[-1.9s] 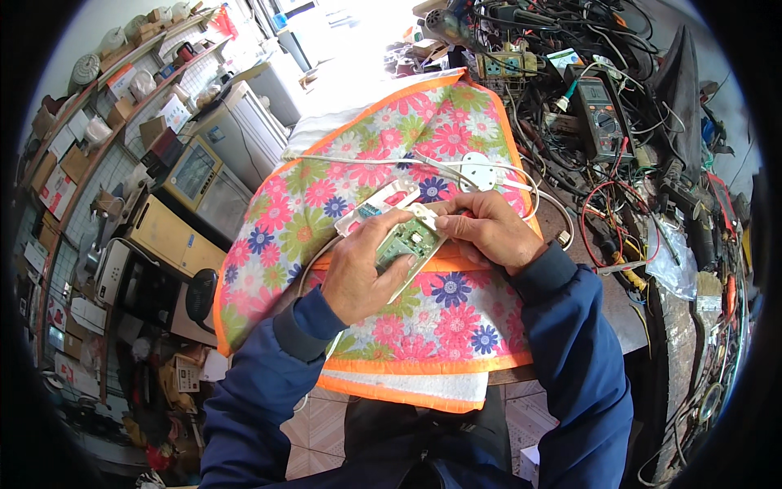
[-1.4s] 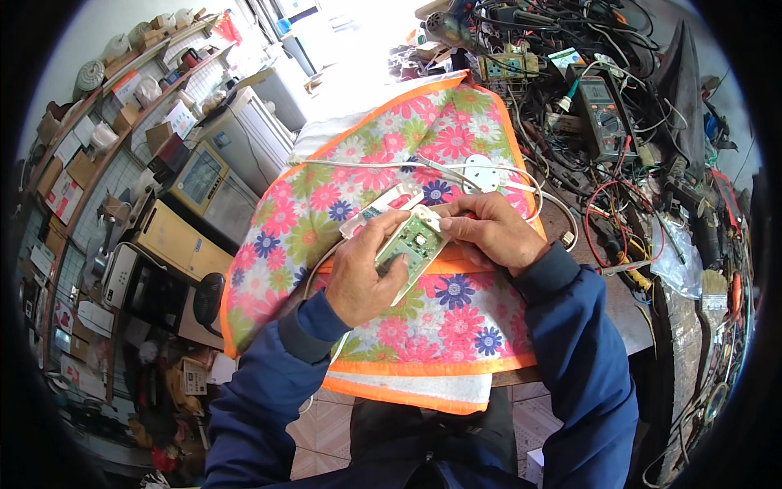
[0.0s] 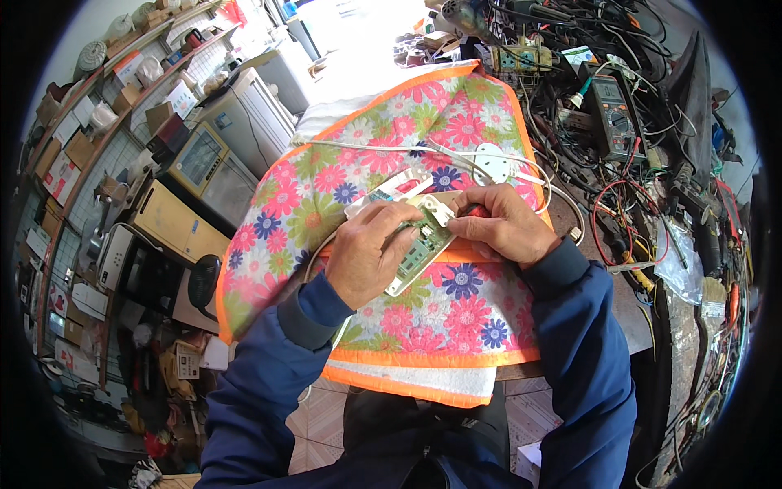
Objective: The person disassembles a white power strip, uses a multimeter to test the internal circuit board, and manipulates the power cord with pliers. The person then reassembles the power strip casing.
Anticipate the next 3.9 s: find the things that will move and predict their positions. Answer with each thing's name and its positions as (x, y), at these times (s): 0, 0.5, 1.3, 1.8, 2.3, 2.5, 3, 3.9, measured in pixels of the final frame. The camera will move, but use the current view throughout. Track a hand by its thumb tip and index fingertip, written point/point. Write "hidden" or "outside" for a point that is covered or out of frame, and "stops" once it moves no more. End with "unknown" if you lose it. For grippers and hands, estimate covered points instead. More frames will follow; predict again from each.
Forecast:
white plastic controller casing base: (422, 241) (422, 241) (423, 242) (424, 242) (425, 230) (425, 234) (401, 267) (401, 269)
green circuit board: (418, 244) (418, 247) (421, 244) (422, 238) (405, 248) (400, 252) (355, 269) (352, 272)
red-handled screwdriver: (477, 211) (477, 216) hidden hidden hidden hidden (469, 232) (470, 235)
left hand: (408, 233)/(416, 215) (408, 231)/(416, 217) (410, 232)/(416, 217) (411, 243)/(414, 223) (428, 263)/(401, 198) (416, 263)/(405, 205) (354, 287)/(356, 224) (341, 292)/(361, 227)
right hand: (448, 225)/(447, 223) (445, 237)/(440, 222) (454, 223)/(437, 219) (454, 220)/(438, 217) (451, 220)/(441, 221) (452, 222)/(444, 225) (435, 255)/(450, 259) (437, 260)/(449, 259)

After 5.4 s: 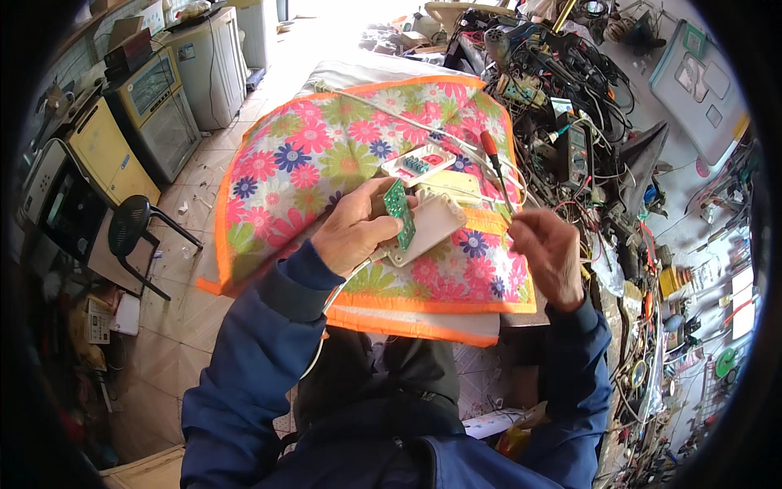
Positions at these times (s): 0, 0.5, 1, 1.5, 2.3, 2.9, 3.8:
white plastic controller casing base: (428, 226) (425, 228) (383, 219) (399, 208) (393, 218) (393, 229) (359, 217)
green circuit board: (398, 214) (391, 213) (354, 203) (358, 203) (366, 203) (363, 219) (333, 210)
red-handled screwdriver: (494, 159) (525, 207) (553, 256) stops
left hand: (396, 222)/(403, 186) (394, 218)/(403, 196) (354, 208)/(358, 169) (392, 191)/(395, 153) (362, 211)/(370, 169) (356, 238)/(359, 187) (342, 218)/(328, 185)
right hand: (514, 228)/(513, 225) (472, 306)/(473, 298) (538, 352)/(548, 345) (627, 422)/(634, 419) (679, 425)/(676, 427) (620, 375)/(627, 372) (648, 370)/(651, 370)

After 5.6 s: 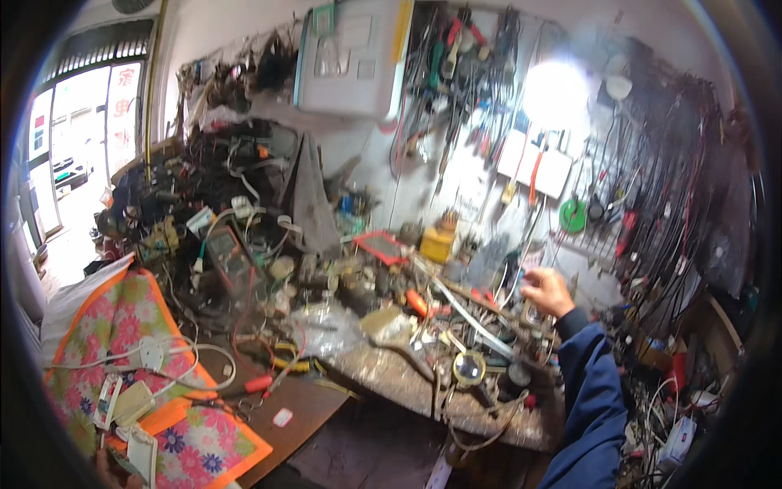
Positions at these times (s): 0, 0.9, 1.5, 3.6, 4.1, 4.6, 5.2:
green circuit board: (125, 463) (127, 462) (128, 466) hidden (107, 452) (124, 459) (117, 463)
magnifying glass with black handle: (468, 368) (468, 368) (468, 368) (464, 364) (522, 326) hidden hidden
grey-brown cable: (470, 443) (470, 443) (470, 443) (470, 443) (489, 391) (502, 394) (489, 396)
left hand: (131, 467)/(110, 440) (137, 479)/(112, 443) (140, 481)/(113, 446) unknown
right hand: (525, 289)/(528, 276) (525, 326)/(529, 323) (520, 332)/(520, 329) (484, 410)/(487, 399) (537, 365)/(540, 359) (542, 380)/(545, 370) (455, 296)/(448, 295)

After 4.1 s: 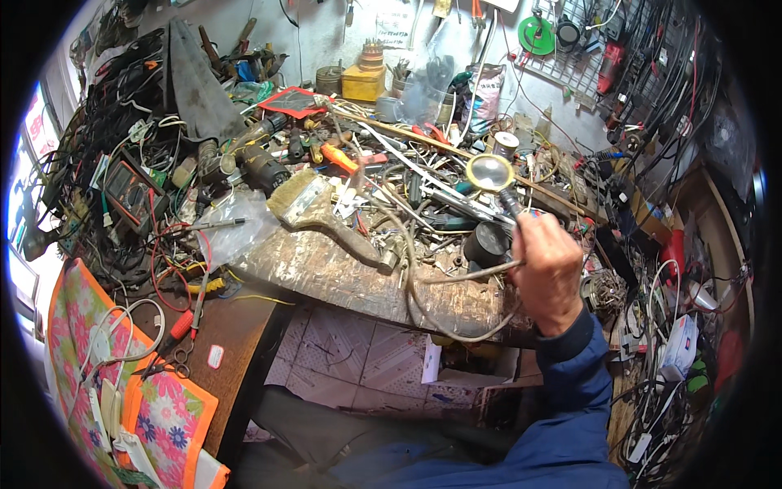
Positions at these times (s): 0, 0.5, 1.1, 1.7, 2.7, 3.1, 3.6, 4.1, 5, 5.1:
white plastic controller casing base: (137, 455) (139, 457) (146, 461) hidden hidden (155, 468) (138, 450) (148, 467) stops
green circuit board: (129, 477) (135, 477) (142, 481) hidden hidden (148, 485) (145, 470) stops
grey-brown cable: (452, 280) (477, 270) (462, 270) (462, 270) (462, 270) hidden hidden hidden hidden hidden
metal wire stripper pliers: hidden hidden hidden hidden (376, 85) (396, 59) (93, 303) (77, 390) (73, 370) (60, 301)
left hand: (140, 472)/(114, 456) (127, 467)/(109, 457) (142, 480)/(124, 472) unknown
right hand: (520, 231)/(522, 223) (527, 249)/(531, 236) (390, 140)/(381, 141) (390, 136)/(398, 133) (397, 97)/(403, 108) (401, 44)/(393, 53) (111, 316)/(80, 289) (98, 392)/(78, 374) (94, 395)/(74, 368) (77, 342)/(77, 327)

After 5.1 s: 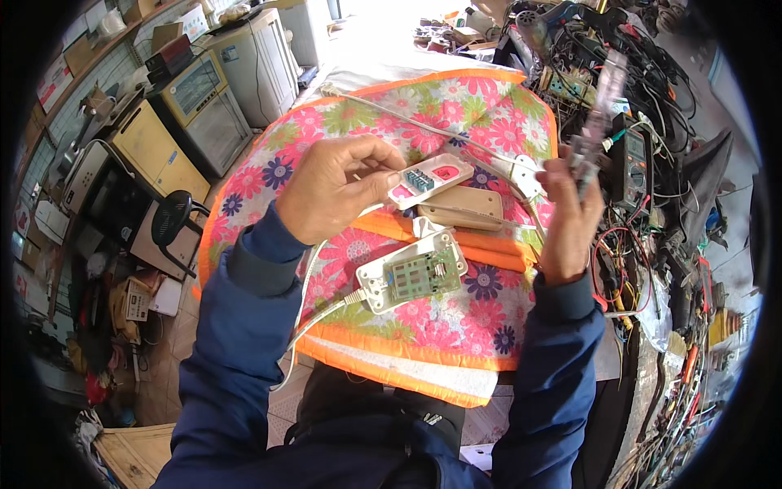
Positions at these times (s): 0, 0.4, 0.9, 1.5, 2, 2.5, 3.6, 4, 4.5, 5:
metal wire stripper pliers: (591, 137) (653, 179) (651, 183) (525, 156) (546, 146) (539, 155) (479, 172) (481, 174) stops
white power cord with cut end: (486, 166) (486, 166) (486, 166) (495, 173) (491, 151) (450, 169) (421, 190) (420, 188) stops
left hand: (396, 181)/(401, 170) (383, 169)/(387, 163) (327, 179)/(334, 174) (475, 167)/(467, 159) (477, 128)/(491, 129) (444, 137)/(458, 136) (426, 149)/(439, 143) (428, 149)/(441, 142) (432, 146)/(444, 154) (433, 145)/(447, 151)
right hand: (555, 167)/(555, 156) (640, 173)/(620, 171) (632, 173)/(620, 177) (521, 191)/(531, 187) (494, 191)/(506, 183) (518, 190)/(544, 169) (499, 225)/(525, 172) (500, 224)/(520, 176) (502, 221)/(519, 181) (503, 221)/(519, 183)

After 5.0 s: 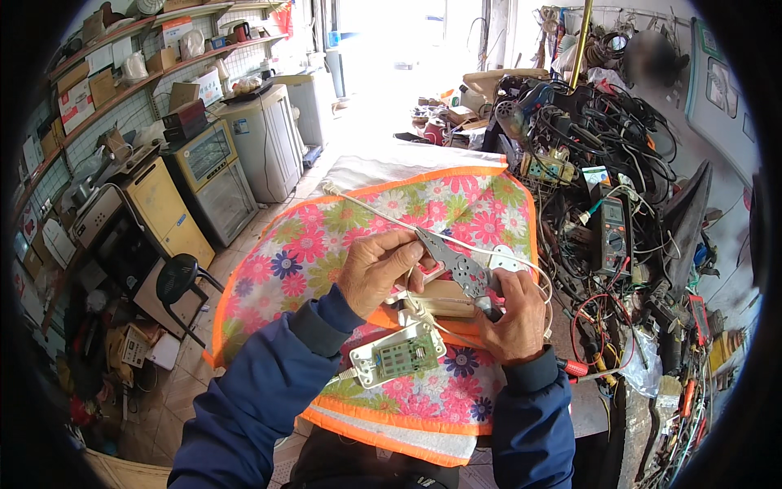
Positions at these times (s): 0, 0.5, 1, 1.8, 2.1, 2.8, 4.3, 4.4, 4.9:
metal wire stripper pliers: (464, 270) (463, 269) (462, 270) (463, 271) (463, 271) (465, 272) (517, 253) (515, 253) (501, 254)
white power cord with cut end: (408, 281) (411, 279) (407, 279) (408, 280) (407, 281) (407, 283) (398, 262) (401, 262) (409, 269)
left hand: (416, 247)/(430, 251) (412, 247)/(422, 241) (412, 248)/(422, 244) (414, 248)/(423, 245) (415, 248)/(423, 246) (415, 248)/(423, 247) (403, 240)/(420, 236) (396, 238)/(423, 230) (413, 241)/(426, 236)
right hand: (483, 306)/(495, 273) (485, 305)/(497, 274) (483, 306)/(499, 271) (484, 308)/(500, 274) (486, 308)/(499, 275) (487, 305)/(498, 278) (497, 278)/(501, 277) (494, 279)/(499, 276) (484, 287)/(501, 273)

